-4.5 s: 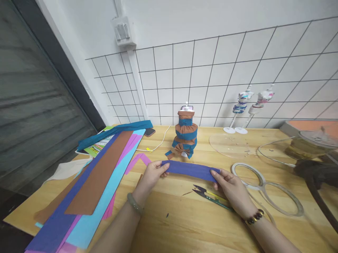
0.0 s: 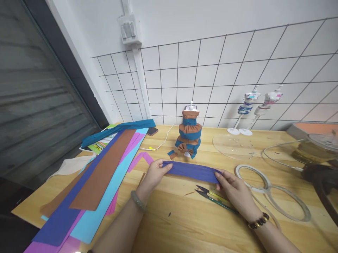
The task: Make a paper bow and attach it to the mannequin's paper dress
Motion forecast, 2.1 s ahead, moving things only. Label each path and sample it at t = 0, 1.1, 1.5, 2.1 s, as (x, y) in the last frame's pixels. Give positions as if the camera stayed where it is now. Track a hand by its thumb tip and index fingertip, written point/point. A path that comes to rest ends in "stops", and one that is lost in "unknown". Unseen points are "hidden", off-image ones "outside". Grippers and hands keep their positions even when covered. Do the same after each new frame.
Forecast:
dark blue paper strip: (192, 171) (192, 172) (192, 176) (198, 179)
left hand: (173, 165)/(173, 163) (175, 166)/(175, 165) (177, 169)/(177, 167) (187, 121)/(182, 118)
right hand: (214, 173)/(215, 184) (218, 173)/(211, 171) (216, 176)/(213, 164) (210, 181)/(203, 183)

